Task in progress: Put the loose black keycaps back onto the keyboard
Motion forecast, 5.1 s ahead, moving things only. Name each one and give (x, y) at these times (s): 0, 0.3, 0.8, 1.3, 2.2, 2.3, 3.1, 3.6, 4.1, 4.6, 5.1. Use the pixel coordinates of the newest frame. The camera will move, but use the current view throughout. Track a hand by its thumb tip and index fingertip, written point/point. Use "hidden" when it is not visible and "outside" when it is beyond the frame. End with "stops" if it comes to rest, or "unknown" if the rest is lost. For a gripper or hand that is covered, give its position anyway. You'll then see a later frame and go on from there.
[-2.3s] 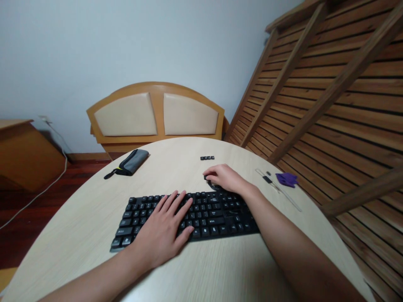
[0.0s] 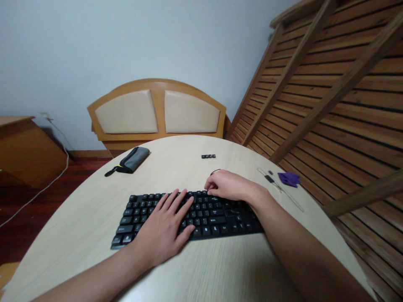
black keyboard: (189, 216) (189, 216) (189, 216) (189, 216) (189, 216) (189, 216) (189, 216) (189, 216) (189, 216) (177, 223) (179, 223)
black keycap: (203, 157) (203, 157) (203, 157) (210, 175) (215, 191) (214, 191) (214, 193) (213, 193) (214, 193) hidden hidden
left hand: (192, 226)/(194, 199) (193, 226)/(195, 198) (193, 226)/(195, 198) (193, 225)/(195, 199) (192, 226)/(195, 199) (192, 226)/(194, 199) (192, 226)/(195, 199) (192, 225)/(195, 199) (192, 225)/(195, 198) (186, 218)/(176, 206) (195, 232)/(196, 202)
right hand: (210, 192)/(205, 193) (208, 173)/(203, 165) (207, 165)/(201, 161) (212, 175)/(207, 174) (216, 192)/(211, 192) (217, 192)/(212, 192) (216, 193)/(211, 193) (217, 192)/(211, 193) (217, 193)/(211, 191) (207, 192)/(200, 194) (214, 165)/(207, 163)

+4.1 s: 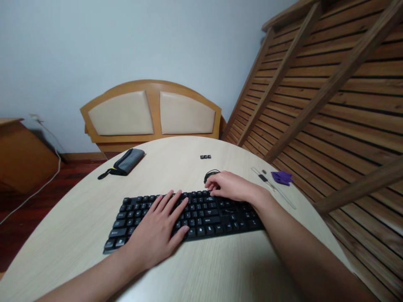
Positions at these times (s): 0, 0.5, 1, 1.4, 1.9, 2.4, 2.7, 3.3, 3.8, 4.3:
black keyboard: (184, 217) (172, 224) stops
black keycap: (202, 157) (202, 157) (202, 157) (201, 158) (202, 167) (200, 194) (201, 195) stops
left hand: (187, 226)/(190, 199) (181, 219)/(171, 207) (190, 232)/(191, 202) unknown
right hand: (212, 193)/(206, 191) (201, 192)/(194, 194) (209, 166)/(202, 163) (205, 163)/(198, 157) (204, 170)/(199, 167) (204, 200)/(198, 197) (204, 200)/(198, 197) (205, 199)/(198, 197) (206, 198)/(200, 198) (206, 196)/(199, 199)

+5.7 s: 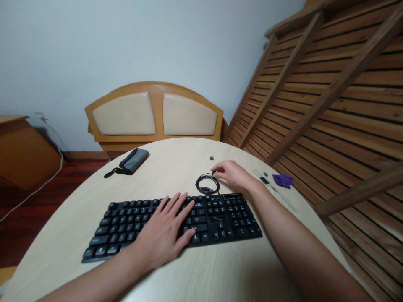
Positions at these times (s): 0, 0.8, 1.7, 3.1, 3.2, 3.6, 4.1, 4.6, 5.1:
black keycap: (213, 171) (211, 195) (211, 196) (213, 197) (213, 197) (213, 197) hidden hidden hidden
black keycap: (212, 158) (212, 158) (212, 158) (212, 158) (212, 158) (217, 171) (221, 193) (220, 196) (219, 197)
right hand: (215, 174)/(210, 173) (214, 200)/(206, 194) (215, 195)/(209, 198) (213, 165)/(210, 156) (214, 164)/(210, 159) (218, 171)/(215, 170) (221, 194)/(213, 192) (220, 196)/(213, 194) (220, 197)/(212, 199)

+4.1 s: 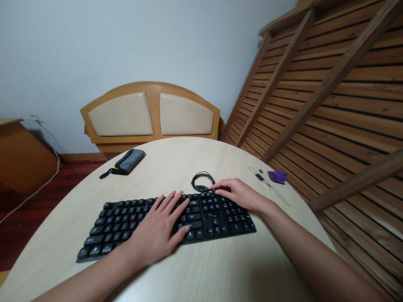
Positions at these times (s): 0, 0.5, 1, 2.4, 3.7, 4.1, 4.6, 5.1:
black keyboard: (173, 220) (173, 220) (173, 220) (187, 209) (197, 206) stops
gray cleaning cloth: (129, 162) (129, 162) (129, 162) (129, 162) (130, 162) (129, 175) (142, 182) (138, 194)
left hand: (188, 227)/(189, 200) (188, 227)/(190, 200) (188, 227)/(190, 200) (195, 208)/(199, 190) (132, 169)/(132, 165) (127, 182)/(124, 181) (146, 184)/(146, 174) (139, 205)/(144, 192)
right hand: (215, 191)/(208, 189) (215, 193)/(208, 192) (214, 194)/(207, 196) (196, 214)/(197, 188) (206, 203)/(204, 186) stops

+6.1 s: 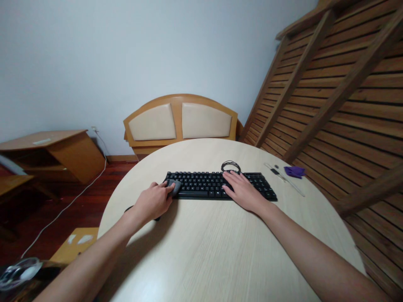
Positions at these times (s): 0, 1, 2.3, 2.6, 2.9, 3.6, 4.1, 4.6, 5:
gray cleaning cloth: (169, 190) (179, 179) (189, 183) (190, 198) (196, 181) (203, 187) (204, 177) (211, 183) (217, 192)
left hand: (169, 196)/(175, 186) (182, 182)/(184, 178) (189, 190)/(193, 181) (188, 207)/(194, 196) (194, 188)/(199, 177) (201, 191)/(206, 184) (199, 182)/(208, 175) (208, 187)/(216, 183) (209, 192)/(221, 190)
right hand: (223, 186)/(222, 175) (224, 187)/(221, 176) (232, 199)/(229, 175) stops

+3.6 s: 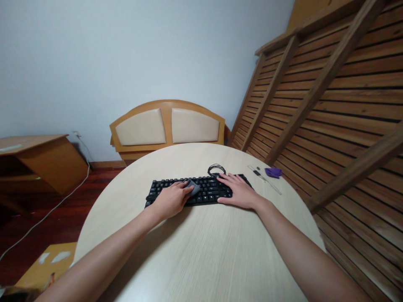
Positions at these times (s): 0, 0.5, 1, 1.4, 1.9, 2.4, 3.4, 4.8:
gray cleaning cloth: (188, 190) (190, 180) (196, 186) (200, 194) (206, 180) (209, 194) (215, 197) (214, 201)
left hand: (188, 194)/(194, 188) (186, 185)/(195, 178) (195, 190)/(203, 186) (196, 195)/(208, 193) (206, 184)/(212, 180) (205, 194)/(216, 194) (212, 197)/(223, 200) (209, 206)/(222, 208)

